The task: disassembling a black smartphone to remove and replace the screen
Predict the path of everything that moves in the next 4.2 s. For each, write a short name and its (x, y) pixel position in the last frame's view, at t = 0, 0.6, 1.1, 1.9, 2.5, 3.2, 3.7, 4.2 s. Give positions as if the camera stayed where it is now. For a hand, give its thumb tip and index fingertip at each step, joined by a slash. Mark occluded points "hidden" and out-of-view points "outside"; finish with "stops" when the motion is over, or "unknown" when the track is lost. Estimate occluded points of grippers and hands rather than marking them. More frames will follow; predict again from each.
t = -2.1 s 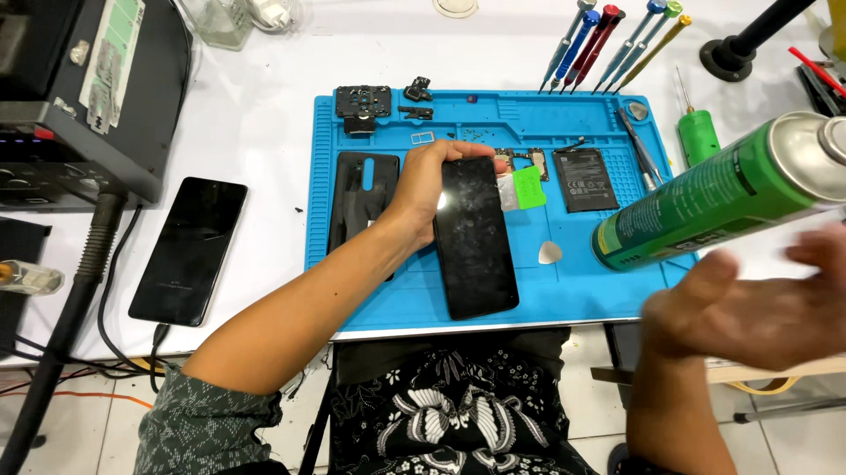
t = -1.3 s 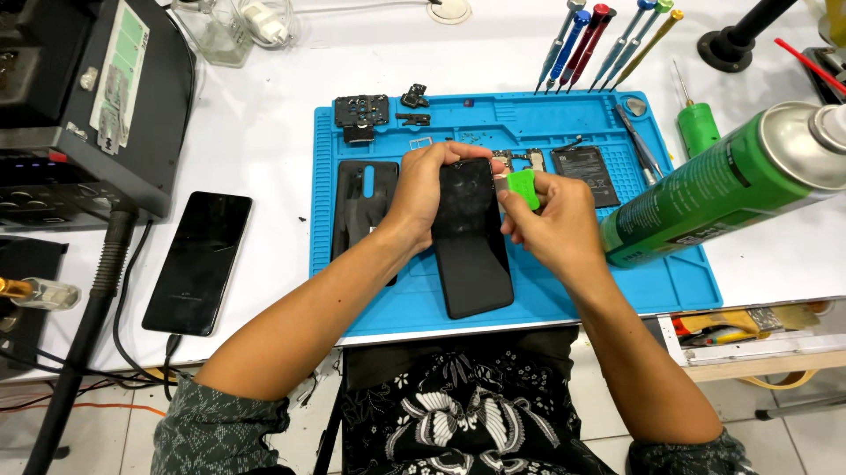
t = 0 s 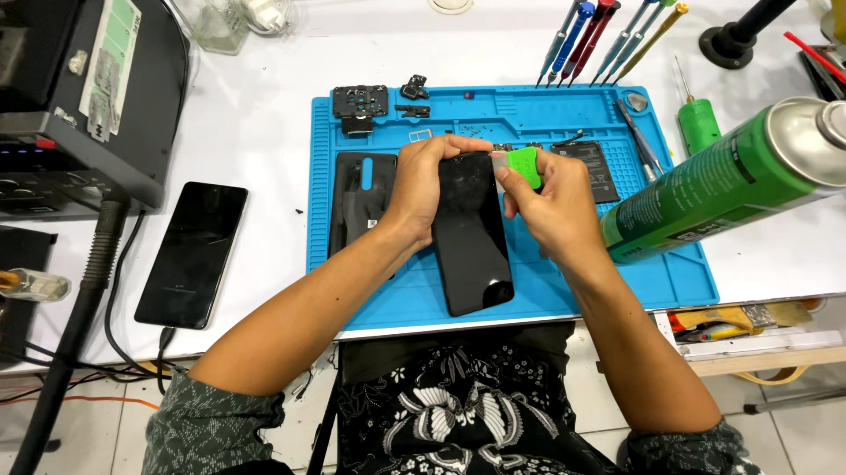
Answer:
razor blade with green grip: (518, 166) (520, 168) (518, 166) (524, 165) (523, 166) (527, 192) (528, 217) (529, 226)
left hand: (455, 148)/(486, 139) (457, 149)/(489, 142) (456, 149)/(488, 143) (459, 151)/(492, 144) (461, 151)/(494, 143) (466, 151)/(501, 146) (468, 153)/(507, 148) (468, 155)/(508, 149)
right hand: (501, 166)/(506, 200) (512, 171)/(520, 191) (511, 170)/(512, 181) (502, 162)/(508, 185) (504, 163)/(511, 190) (513, 195)/(515, 210) (518, 221)/(517, 234) (520, 232)/(519, 243)

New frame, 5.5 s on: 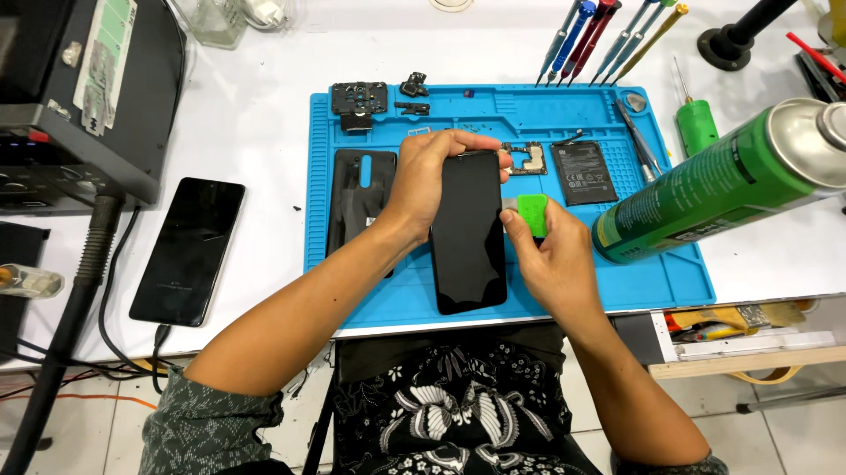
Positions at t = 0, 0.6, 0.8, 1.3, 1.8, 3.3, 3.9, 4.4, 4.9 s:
black smartphone with back cover removed: (468, 232) (468, 231) (469, 230) (469, 231) (470, 234) (503, 196) (497, 204) stops
razor blade with green grip: (527, 212) (526, 201) (526, 208) (526, 222) (529, 233) (568, 196) (548, 203) (538, 206) (529, 207)
left hand: (467, 151)/(508, 144) (465, 149)/(507, 141) (465, 150)/(507, 141) (465, 150)/(506, 143) (471, 152)/(512, 144) (474, 115)/(485, 148) (504, 189)/(505, 137) (501, 196)/(500, 139) (492, 192)/(490, 141)
right hand: (513, 215)/(517, 234) (511, 199)/(516, 222) (512, 207)/(517, 232) (509, 224)/(516, 247) (514, 231)/(523, 257) (545, 193)/(555, 196) (535, 194)/(536, 202) (525, 196)/(526, 204) (518, 198)/(518, 210)

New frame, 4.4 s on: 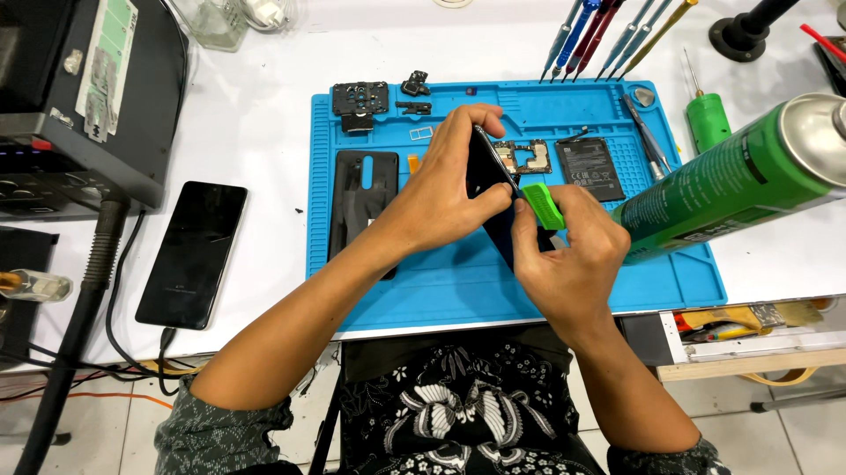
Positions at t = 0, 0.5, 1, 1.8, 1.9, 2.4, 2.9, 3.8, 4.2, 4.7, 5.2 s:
razor blade with green grip: (541, 205) (531, 206) (535, 207) (514, 224) (512, 227) (575, 225) (570, 244) stops
green spray can: (731, 178) (731, 178) (731, 178) (731, 178) (731, 178) (731, 178) (731, 178) outside outside outside outside
left hand: (503, 195)/(501, 137) (493, 191)/(491, 139) (492, 186)/(489, 145) (481, 163)/(485, 158) (480, 162)/(483, 161) (478, 155)/(480, 158) stops
right hand: (526, 195)/(527, 203) (519, 197)/(520, 209) (521, 198)/(522, 211) (509, 206)/(510, 215) (510, 208)/(510, 219) (568, 233)/(571, 247) (707, 221)/(834, 213) outside outside (742, 158)/(762, 92) (728, 154)/(726, 92)

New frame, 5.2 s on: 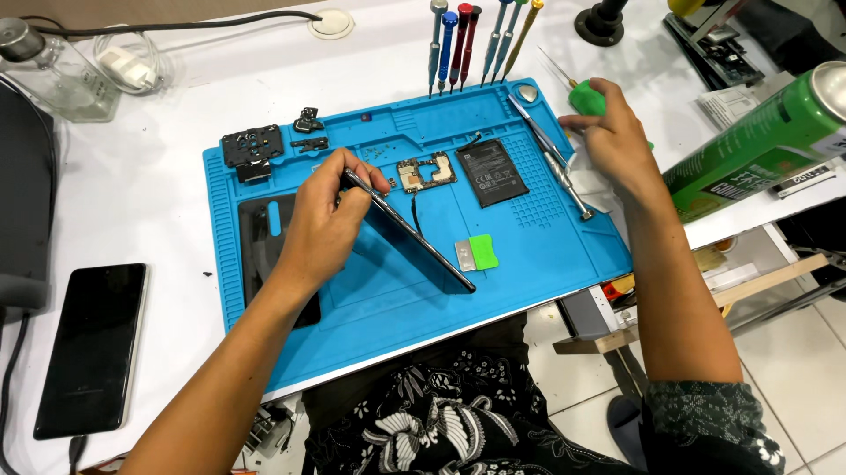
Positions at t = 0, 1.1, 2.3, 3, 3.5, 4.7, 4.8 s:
green rotary glue remover tool: (591, 102) (616, 110) (601, 124) stops
yellow plastic pry card: hidden (575, 133) (480, 243) (390, 277) (393, 281) (396, 280) (400, 277)
left hand: (362, 188)/(369, 190) (367, 191)/(373, 189) (371, 196)/(381, 197) (391, 212)/(398, 208) (393, 216)/(399, 209) stops
right hand: (602, 138)/(589, 82) (587, 156)/(570, 115) (499, 239)/(491, 238) (410, 281)/(406, 288) (414, 283)/(409, 289) (441, 250)/(421, 254) (440, 242)/(424, 247)

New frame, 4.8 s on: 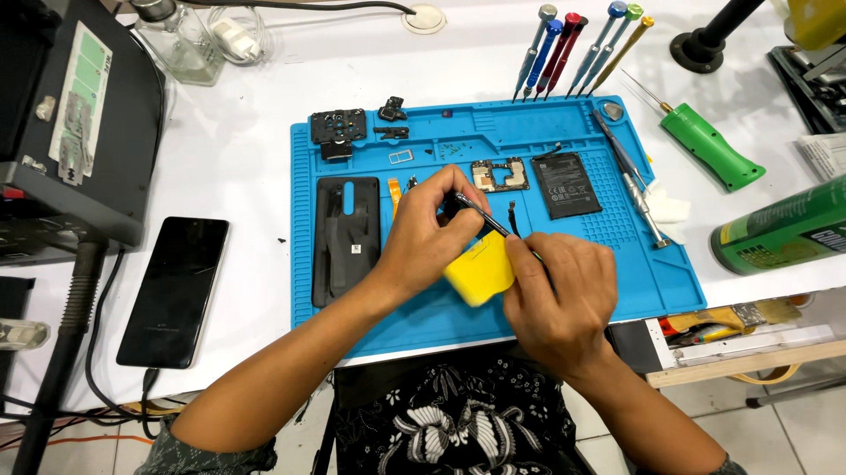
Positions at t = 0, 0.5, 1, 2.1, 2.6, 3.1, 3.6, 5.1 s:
black smartphone with back cover removed: (496, 227) (494, 227) (491, 224) (448, 230) (448, 234) stops
yellow plastic pry card: (478, 269) (474, 268) (475, 261) (534, 200) (525, 200) (523, 223) (523, 237) (523, 246)
left hand: (480, 214)/(480, 207) (480, 215)/(482, 208) (478, 213)/(481, 206) (474, 156)/(498, 140) (468, 162)/(488, 150) (482, 169)/(496, 156) stops
right hand: (525, 242)/(507, 244) (516, 246)/(501, 239) (518, 228)/(504, 232) (498, 207)/(501, 199) (493, 202)/(487, 207) (495, 229)/(487, 235) (496, 242)/(486, 251) (493, 249)/(493, 263)

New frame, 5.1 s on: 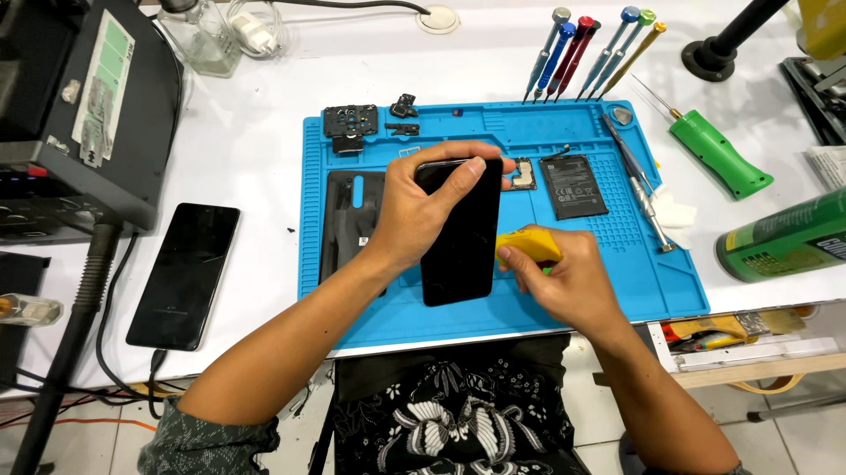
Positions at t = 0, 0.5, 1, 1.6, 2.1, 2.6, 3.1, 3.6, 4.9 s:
yellow plastic pry card: (529, 244) (529, 234) (529, 250) (528, 257) (526, 274) (527, 279) (521, 284) (520, 288) (547, 209)
right hand: (499, 246)/(499, 260) (504, 228)/(504, 251) (502, 247)/(496, 261) (503, 259)/(498, 274) (500, 273)/(497, 284) (501, 276)/(497, 290) (501, 284)/(505, 298) (496, 289)/(502, 300) (517, 200)/(510, 218)

